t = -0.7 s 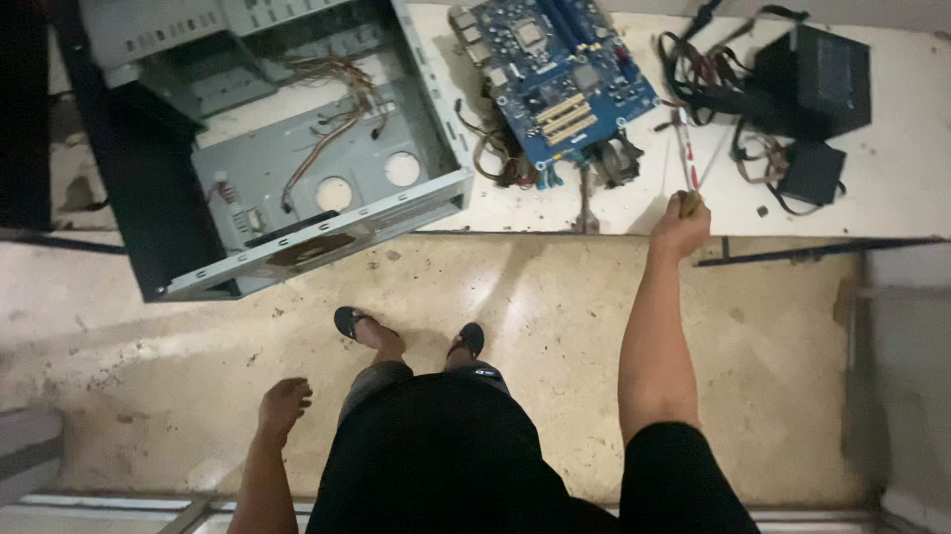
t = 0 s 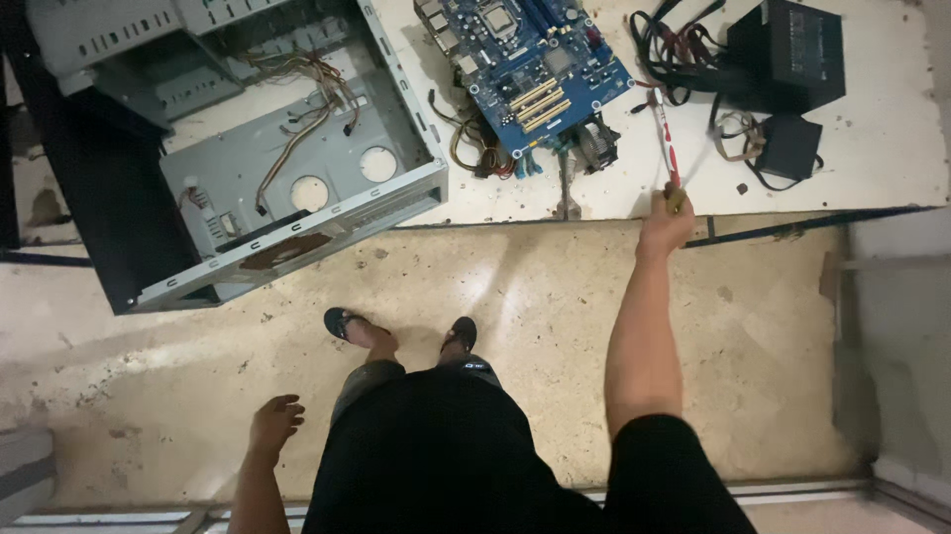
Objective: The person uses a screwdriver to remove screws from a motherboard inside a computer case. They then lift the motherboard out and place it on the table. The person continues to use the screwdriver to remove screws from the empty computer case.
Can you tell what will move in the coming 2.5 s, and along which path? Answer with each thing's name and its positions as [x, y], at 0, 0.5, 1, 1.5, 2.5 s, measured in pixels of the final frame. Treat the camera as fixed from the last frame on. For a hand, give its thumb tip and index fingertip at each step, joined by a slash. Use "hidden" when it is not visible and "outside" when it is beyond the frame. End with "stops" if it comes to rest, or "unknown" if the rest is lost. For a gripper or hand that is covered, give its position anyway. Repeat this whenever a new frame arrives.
long screwdriver with yellow-black handle: [685, 181] [490, 294] [377, 300] [351, 313] [348, 310]
left hand: [298, 405]/[300, 397] [137, 343]/[97, 334] [257, 221]/[268, 227] [256, 241]/[260, 250] [253, 233]/[264, 241]
right hand: [661, 191]/[667, 186] [488, 280]/[491, 268] [389, 312]/[386, 309] [353, 321]/[357, 321] [347, 322]/[351, 318]

